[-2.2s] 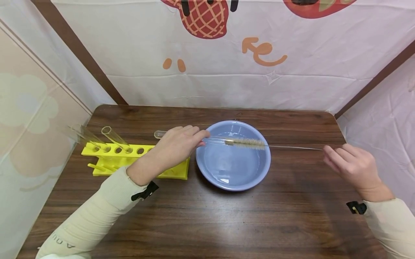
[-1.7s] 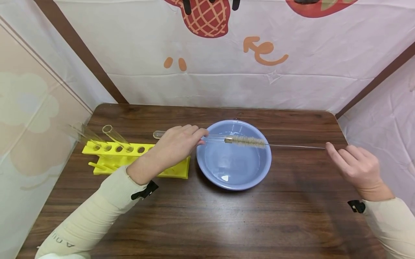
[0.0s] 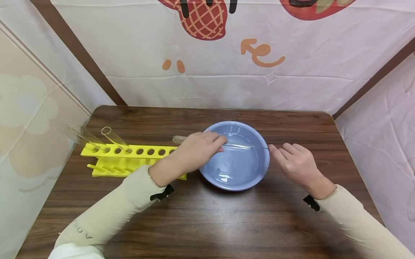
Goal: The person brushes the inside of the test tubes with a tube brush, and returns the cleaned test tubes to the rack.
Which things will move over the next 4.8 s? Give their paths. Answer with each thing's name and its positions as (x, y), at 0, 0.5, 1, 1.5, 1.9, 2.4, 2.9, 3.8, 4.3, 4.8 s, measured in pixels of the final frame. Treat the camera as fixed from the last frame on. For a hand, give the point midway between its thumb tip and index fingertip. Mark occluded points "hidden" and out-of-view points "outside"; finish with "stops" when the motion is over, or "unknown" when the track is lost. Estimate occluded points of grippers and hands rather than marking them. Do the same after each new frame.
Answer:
wire-handled tube brush: (228, 145) (226, 144) (226, 147) (226, 147) (225, 146) (233, 147) (244, 147) (245, 145) stops
clear glass test tube: (211, 143) (211, 142) (210, 143) (211, 143) (210, 144) (208, 144) (206, 142) (200, 141) stops
left hand: (216, 145) (216, 143) (214, 147) (215, 147) (214, 147) (212, 147) (209, 145) (203, 142) stops
right hand: (266, 146) (258, 151) (260, 165) (264, 163) (262, 157) (273, 157) (284, 156) (283, 154) (280, 160) (288, 158)

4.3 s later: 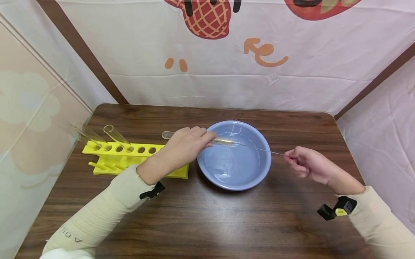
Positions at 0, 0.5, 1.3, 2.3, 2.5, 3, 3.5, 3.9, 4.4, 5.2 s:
wire-handled tube brush: (246, 145) (249, 145) (258, 144) (269, 147) (269, 147) (272, 150) (284, 147) (277, 159) (275, 159) (274, 158)
clear glass test tube: (202, 139) (202, 140) (200, 138) (194, 138) (193, 138) (192, 138) (183, 133) (183, 132) (172, 126) (102, 134)
left hand: (206, 141) (206, 142) (204, 141) (199, 141) (197, 140) (196, 139) (188, 135) (187, 132) (173, 125) (95, 121)
right hand: (282, 160) (290, 159) (304, 154) (316, 154) (313, 157) (315, 164) (323, 164) (317, 170) (314, 171) (312, 170)

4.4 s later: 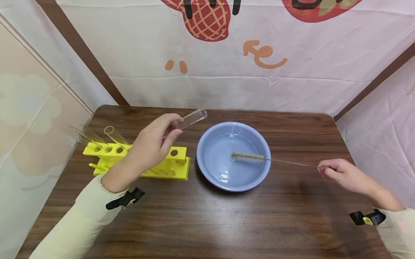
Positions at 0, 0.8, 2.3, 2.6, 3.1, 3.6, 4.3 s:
clear glass test tube: (172, 127) (102, 135) (96, 139) (104, 138) (112, 143) stops
left hand: (173, 126) (96, 122) (84, 130) (91, 133) (99, 140) (102, 145) (92, 142)

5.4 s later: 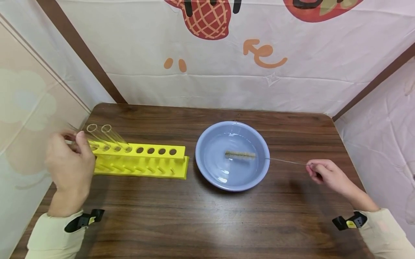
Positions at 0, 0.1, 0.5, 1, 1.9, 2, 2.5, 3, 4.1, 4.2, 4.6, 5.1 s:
wire-handled tube brush: (267, 158) (267, 156) (268, 151) (269, 149) (273, 146) (273, 146) (272, 150) (271, 150) (271, 150) (271, 150) (274, 147) (267, 147)
clear glass test tube: (75, 140) (69, 137) (54, 133) (75, 143) (154, 153) (158, 152) (177, 145) (182, 144) (186, 144) (187, 143) (191, 143) (195, 142)
left hand: (67, 133) (62, 131) (47, 128) (69, 136) (159, 149) (164, 147) (181, 141) (187, 142) (190, 140) (191, 140) (195, 141) (198, 141)
right hand: (303, 169) (304, 168) (306, 166) (308, 166) (312, 164) (313, 164) (314, 165) (313, 166) (309, 165) (308, 164) (308, 156) (303, 157)

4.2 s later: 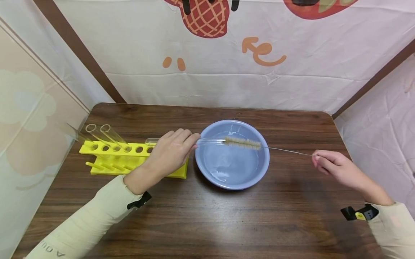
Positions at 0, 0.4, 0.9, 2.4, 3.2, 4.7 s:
wire-handled tube brush: (270, 148) (273, 146) (267, 146) (249, 144) (227, 146) (227, 148)
clear glass test tube: (186, 142) (190, 142) (194, 141) (202, 141) (213, 145) (213, 146)
left hand: (190, 139) (194, 141) (197, 141) (205, 142) (217, 146) (217, 148)
right hand: (307, 162) (307, 154) (302, 155) (285, 154) (263, 156) (267, 159)

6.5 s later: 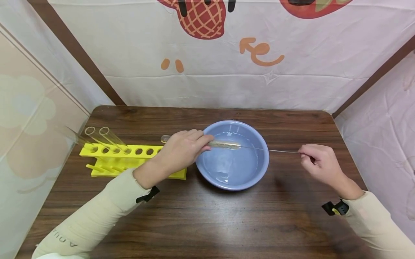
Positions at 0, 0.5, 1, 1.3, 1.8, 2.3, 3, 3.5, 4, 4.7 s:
wire-handled tube brush: (251, 148) (255, 148) (261, 149) (267, 148) (269, 144) (272, 144) (272, 144) (261, 145) (253, 143) (244, 145)
clear glass test tube: (201, 143) (198, 142) (197, 142) (194, 141) (193, 141) (193, 141) (194, 141) (196, 140) (198, 140) (203, 142)
left hand: (205, 143) (202, 143) (200, 143) (198, 142) (196, 142) (196, 141) (198, 141) (200, 141) (200, 140) (205, 142)
right hand: (295, 157) (300, 157) (306, 157) (311, 157) (311, 149) (317, 147) (316, 144) (306, 146) (296, 146) (285, 146)

